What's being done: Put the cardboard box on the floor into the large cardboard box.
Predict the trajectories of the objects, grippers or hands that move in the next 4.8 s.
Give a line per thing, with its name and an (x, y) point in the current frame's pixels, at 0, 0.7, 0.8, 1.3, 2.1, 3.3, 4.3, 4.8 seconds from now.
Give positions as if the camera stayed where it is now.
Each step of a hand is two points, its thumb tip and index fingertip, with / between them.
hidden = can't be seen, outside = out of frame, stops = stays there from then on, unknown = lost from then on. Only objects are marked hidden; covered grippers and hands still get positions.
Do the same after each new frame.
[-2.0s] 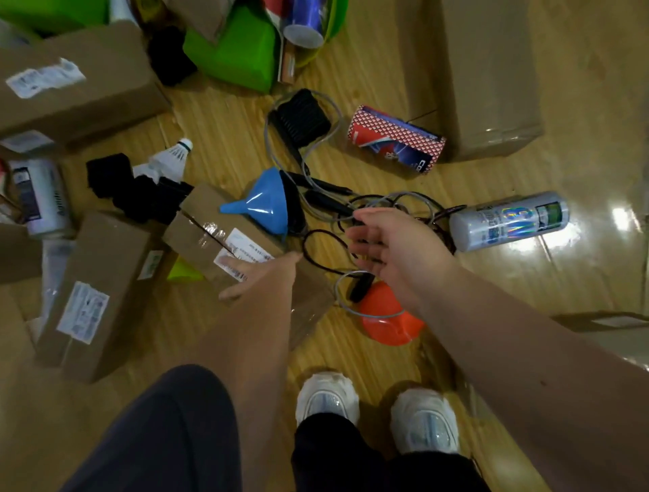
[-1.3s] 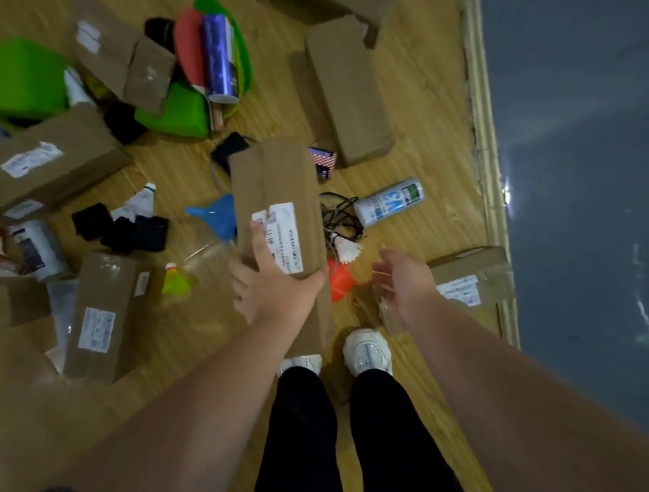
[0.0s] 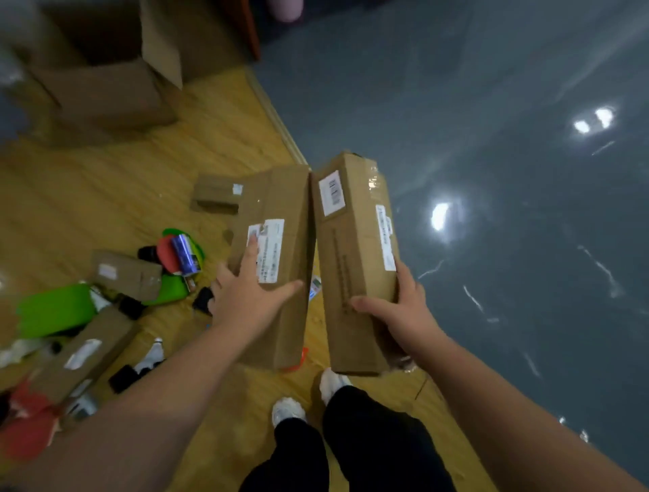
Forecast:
long cardboard box with white shipping label: (274, 266) outside outside outside outside outside (89, 66) (108, 93)
long cardboard box with torn label and barcode sticker: (357, 264) outside outside outside outside outside (110, 34) (147, 76)
left hand: (305, 278)/(252, 234) outside/(386, 16) outside outside outside outside (103, 64)/(76, 48) (121, 93)/(96, 77)
right hand: (350, 298)/(387, 251) outside outside outside outside outside (98, 45)/(126, 38) (136, 95)/(154, 77)

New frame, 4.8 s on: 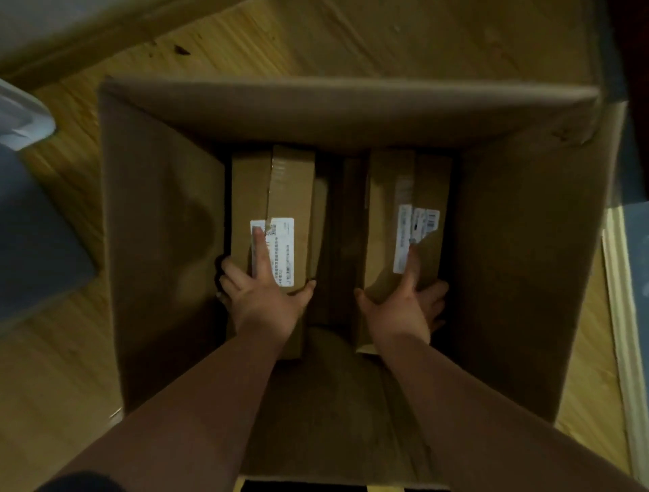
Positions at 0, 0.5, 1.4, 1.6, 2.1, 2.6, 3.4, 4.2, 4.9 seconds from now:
long cardboard box with white shipping label: (271, 249) (270, 236) (262, 278) stops
long cardboard box with torn label and barcode sticker: (404, 249) (406, 235) (439, 382) stops
left hand: (316, 281)/(253, 227) (324, 270)/(251, 226) unknown

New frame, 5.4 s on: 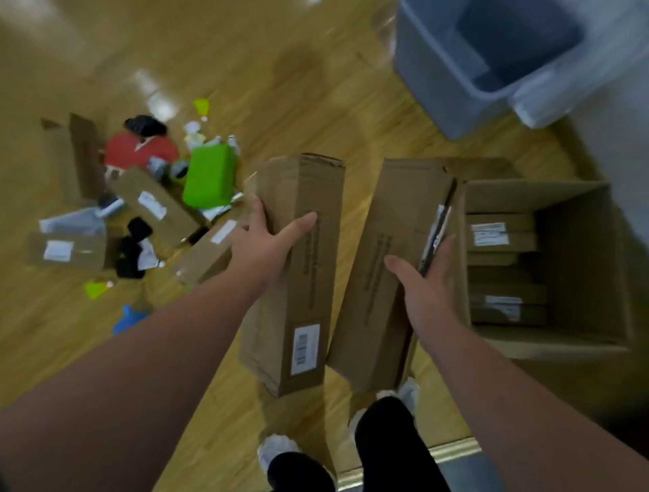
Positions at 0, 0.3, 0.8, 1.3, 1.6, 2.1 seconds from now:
long cardboard box with plain taped top: (294, 272) (513, 213) (586, 202) (530, 217) (536, 211) (555, 206)
long cardboard box with split label on its seam: (390, 274) (542, 277) (571, 283) (516, 276) (507, 269) (501, 264)
left hand: (315, 211)/(254, 192) (547, 169)/(469, 142) outside/(598, 178) (577, 227)/(540, 203) (584, 225)/(559, 194) (589, 223)/(585, 185)
right hand: (386, 251)/(451, 231) (577, 241)/(614, 260) (620, 260)/(599, 294) (544, 265)/(530, 299) (537, 251)/(529, 292) (502, 249)/(509, 274)

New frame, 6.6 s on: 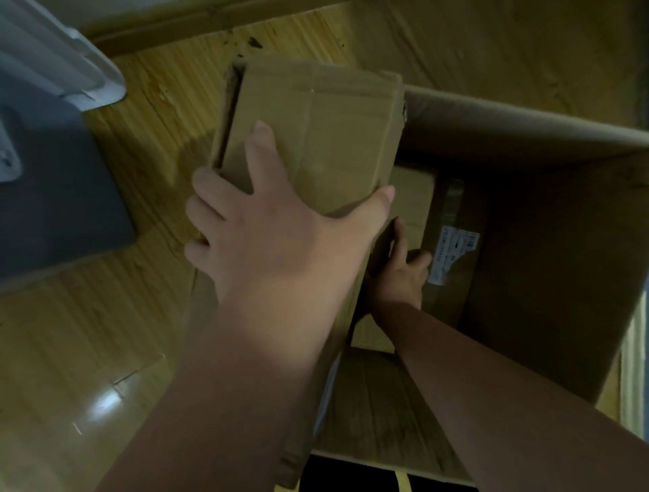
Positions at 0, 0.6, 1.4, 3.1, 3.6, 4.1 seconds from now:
long cardboard box with plain taped top: (299, 254) (313, 231) (299, 246) stops
long cardboard box with split label on its seam: (398, 259) (407, 258) (385, 228) (458, 245) (459, 237) (404, 225)
left hand: (388, 193)/(255, 125) (374, 206)/(291, 178) (395, 275)/(395, 203) (487, 324)/(487, 212) (483, 312)/(493, 201) (439, 286)/(425, 188)
right hand: (367, 265)/(403, 217) (370, 277)/(419, 220) (434, 264)/(481, 245) unknown

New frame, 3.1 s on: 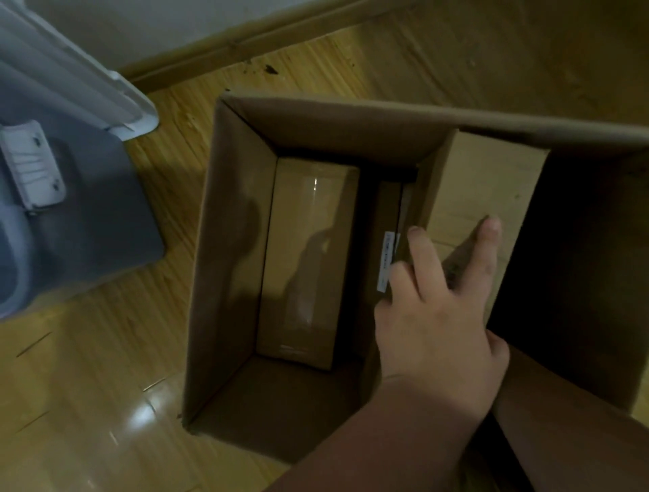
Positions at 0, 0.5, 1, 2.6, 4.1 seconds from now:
long cardboard box with split label on its seam: (461, 254) (460, 244) (403, 233) (480, 283) hidden
left hand: (499, 339)/(487, 217) (492, 325)/(490, 205) (445, 297)/(420, 195) (436, 292)/(438, 249) unknown

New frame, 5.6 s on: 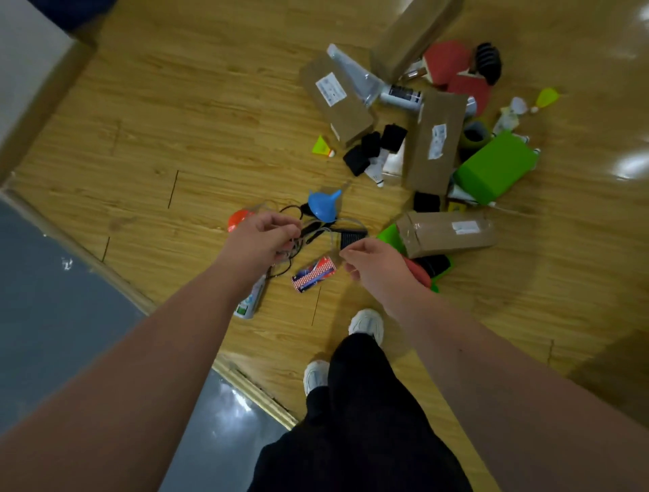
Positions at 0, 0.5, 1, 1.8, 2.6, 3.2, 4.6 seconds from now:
long cardboard box with loose open seam: (446, 231) (446, 231) (445, 232) (434, 123) (413, 115) (382, 134) outside
long cardboard box with crumpled label: (436, 142) (436, 142) (436, 142) (436, 142) (436, 142) (422, 144) outside
left hand: (294, 228)/(302, 225) (397, 192)/(401, 194) (399, 216)/(401, 220) (427, 136)/(405, 151) (426, 133)/(381, 128) (391, 163)/(360, 149) outside
right hand: (344, 252)/(342, 259) (420, 219)/(421, 223) (435, 237)/(427, 253) (451, 150)/(437, 169) (475, 133)/(474, 139) (422, 152)/(441, 153) outside

